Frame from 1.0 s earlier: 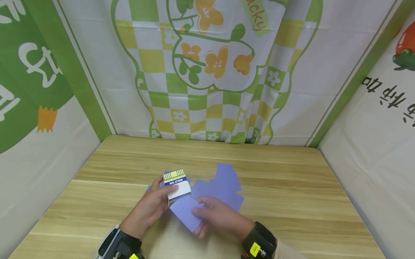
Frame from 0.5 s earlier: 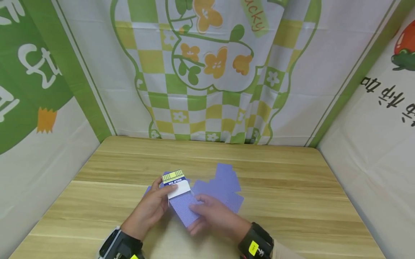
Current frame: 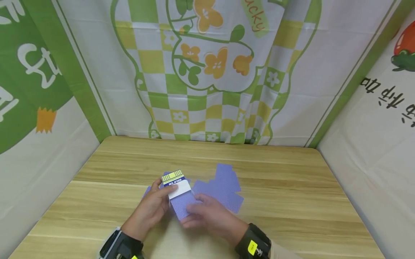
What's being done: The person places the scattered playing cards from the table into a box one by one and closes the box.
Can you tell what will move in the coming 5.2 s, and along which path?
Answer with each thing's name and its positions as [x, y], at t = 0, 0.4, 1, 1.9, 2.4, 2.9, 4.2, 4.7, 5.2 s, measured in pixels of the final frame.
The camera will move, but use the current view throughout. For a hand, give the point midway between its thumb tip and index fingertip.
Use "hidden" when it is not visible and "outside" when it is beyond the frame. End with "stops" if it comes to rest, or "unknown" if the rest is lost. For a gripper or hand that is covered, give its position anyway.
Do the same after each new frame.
blue-backed playing card: hidden hidden hidden [192, 204] [192, 204] [192, 204] [185, 207] [186, 215] [192, 220]
right hand: [182, 202] [180, 204] [184, 198] [203, 186] [201, 189] [193, 192] [181, 203] [182, 213] [189, 215]

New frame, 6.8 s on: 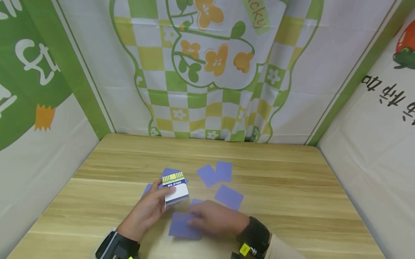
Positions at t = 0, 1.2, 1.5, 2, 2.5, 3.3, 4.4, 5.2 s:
blue-backed playing card: [185, 226] [185, 208] [182, 202] [180, 198] hidden hidden hidden hidden
blue-backed playing card: hidden hidden hidden hidden hidden [199, 211] [218, 191] [220, 187]
blue-backed playing card: [229, 197] [229, 197] [229, 197] [229, 197] [229, 197] [229, 197] [244, 187] hidden
blue-backed playing card: hidden [204, 228] [204, 228] [204, 228] [204, 228] [202, 226] [207, 204] [207, 204]
right hand: [183, 221] [182, 201] [180, 202] [180, 200] [186, 206] [193, 211] [207, 186] [209, 182]

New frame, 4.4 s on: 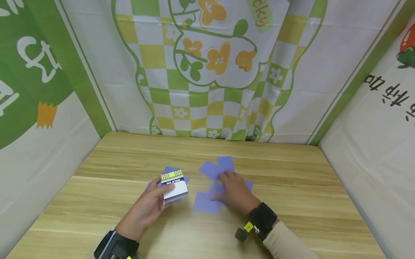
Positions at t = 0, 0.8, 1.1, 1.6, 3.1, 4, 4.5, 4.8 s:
blue-backed playing card: [219, 190] [221, 186] [221, 187] [217, 192] [198, 209] [185, 212] [182, 204] [181, 201]
blue-backed playing card: [245, 186] hidden hidden hidden [227, 193] stops
blue-backed playing card: [207, 203] [208, 203] [208, 203] [206, 204] [204, 219] hidden hidden hidden
right hand: [208, 185] [210, 181] [214, 185] [210, 191] [194, 215] [179, 207] [176, 206] [175, 205]

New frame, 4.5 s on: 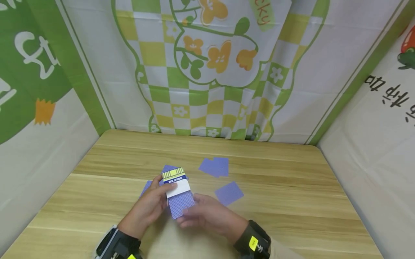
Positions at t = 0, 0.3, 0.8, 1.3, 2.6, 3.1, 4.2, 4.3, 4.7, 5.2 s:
playing card box: [176, 182] [176, 182] [177, 184] [174, 181] [178, 173] stops
blue-backed playing card: [209, 167] [209, 167] [209, 167] [209, 167] [209, 167] [209, 171] [210, 172] [210, 173] [210, 175] [210, 176]
left hand: [166, 177] [166, 177] [166, 178] [164, 174] [168, 167] stops
right hand: [175, 205] [175, 204] [184, 198] [209, 175] [209, 167] [208, 170] [207, 172] [207, 173] [208, 174] [208, 177]

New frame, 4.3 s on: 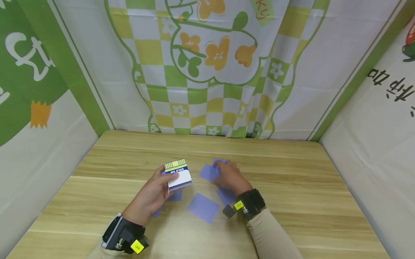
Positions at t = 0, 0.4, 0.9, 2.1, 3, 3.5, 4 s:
playing card box: [178, 174] [178, 174] [177, 174] [168, 168] stops
blue-backed playing card: [210, 173] [211, 174] [211, 176] [191, 194] [177, 185] [175, 182] [176, 192]
left hand: [167, 168] [167, 168] [166, 169] [158, 163] stops
right hand: [207, 172] [208, 174] [208, 177] [188, 191] [175, 182] [171, 183] [169, 186]

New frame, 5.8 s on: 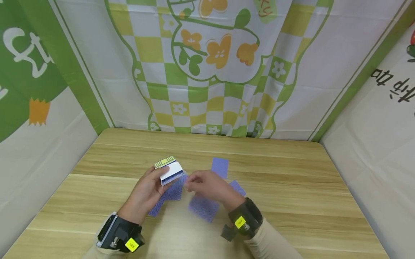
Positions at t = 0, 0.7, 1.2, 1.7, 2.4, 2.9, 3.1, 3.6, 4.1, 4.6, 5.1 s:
playing card box: [169, 170] [165, 167] [161, 164] [160, 164] [161, 165] [165, 167] stops
blue-backed playing card: [220, 168] [220, 168] [219, 167] [220, 168] [220, 168] [225, 167] [225, 166] [227, 165] stops
blue-backed playing card: [236, 189] [236, 189] [236, 189] [236, 189] [236, 189] [236, 189] [236, 189] [236, 189] [228, 201] [228, 204] [231, 206]
blue-backed playing card: [181, 179] [181, 179] [181, 179] [176, 174] [189, 170] [203, 184] [203, 185] [204, 185] [207, 186] [208, 185] [199, 191]
blue-backed playing card: [172, 191] [172, 191] [172, 191] [167, 189] [170, 187] [192, 189] stops
blue-backed playing card: [156, 206] [156, 206] [156, 206] [156, 206] [167, 201] stops
left hand: [163, 164] [158, 162] [154, 158] [153, 158] [154, 160] [158, 162] stops
right hand: [181, 185] [229, 161] [214, 160] [165, 180] [166, 190] [194, 182] [196, 181] [197, 182] [200, 184] [202, 185] [193, 188]

